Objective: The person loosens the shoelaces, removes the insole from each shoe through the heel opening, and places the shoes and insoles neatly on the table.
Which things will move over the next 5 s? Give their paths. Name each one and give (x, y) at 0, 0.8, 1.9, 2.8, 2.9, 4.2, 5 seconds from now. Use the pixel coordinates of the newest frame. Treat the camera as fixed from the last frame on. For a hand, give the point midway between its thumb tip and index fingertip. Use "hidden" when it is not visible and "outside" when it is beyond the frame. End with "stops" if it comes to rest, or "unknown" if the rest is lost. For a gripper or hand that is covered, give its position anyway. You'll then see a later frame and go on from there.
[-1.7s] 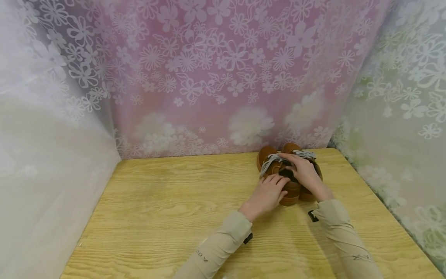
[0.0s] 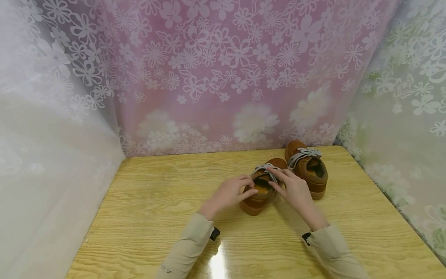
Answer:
brown lace-up shoe: (263, 186) (264, 187) (252, 192) (244, 194) (242, 194) (230, 200) (229, 200)
yellow insole: (261, 189) (258, 190) (240, 193) (232, 195) (231, 195) (214, 200) (212, 201)
grey shoelace: (267, 170) (270, 175) (259, 184) (251, 188) (249, 189) (232, 196) (231, 196)
left hand: (261, 192) (262, 185) (239, 181) (231, 182) (230, 182) (214, 186) (216, 183)
right hand: (273, 176) (286, 172) (274, 185) (260, 186) (260, 187) (244, 193) (238, 193)

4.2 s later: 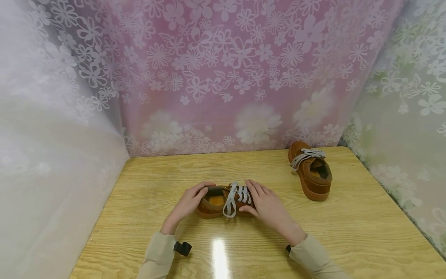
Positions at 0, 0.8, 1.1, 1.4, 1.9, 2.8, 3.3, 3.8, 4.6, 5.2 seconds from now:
left hand: (217, 186) (218, 183) (228, 188) (232, 195) (235, 197) (225, 187) (199, 171) (215, 181) (222, 185) (203, 178)

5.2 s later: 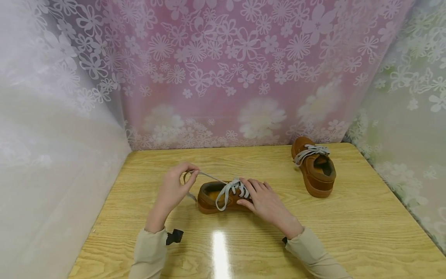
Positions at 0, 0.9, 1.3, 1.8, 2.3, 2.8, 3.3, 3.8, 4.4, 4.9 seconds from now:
left hand: (206, 173) (232, 187) (216, 172) (226, 179) (234, 187) (225, 184) (240, 159) (239, 184) (235, 176) (246, 178)

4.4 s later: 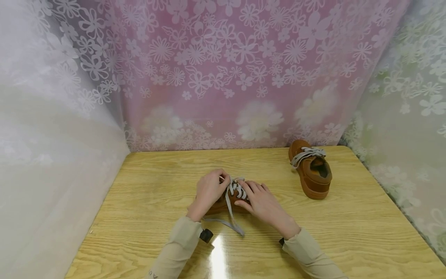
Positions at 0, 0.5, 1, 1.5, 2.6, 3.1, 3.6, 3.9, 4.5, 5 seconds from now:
grey shoelace: (233, 192) (234, 192) (235, 191) (236, 190) (235, 188) (236, 190) (235, 188) (234, 189) (234, 189) (237, 183)
left hand: (233, 177) (244, 179) (238, 167) (243, 175) (241, 161) (241, 184) (243, 164) (244, 169) (233, 189) (244, 161)

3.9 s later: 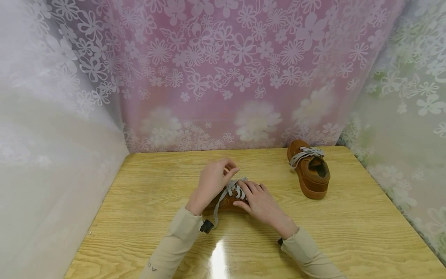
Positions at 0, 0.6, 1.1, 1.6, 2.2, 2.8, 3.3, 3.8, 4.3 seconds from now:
grey shoelace: (233, 189) (233, 189) (235, 183) (235, 187) (235, 186) (234, 185) (233, 179) (235, 191) (234, 196)
left hand: (243, 170) (231, 190) (242, 161) (235, 188) (238, 175) (234, 163) (228, 153) (238, 182) (233, 198)

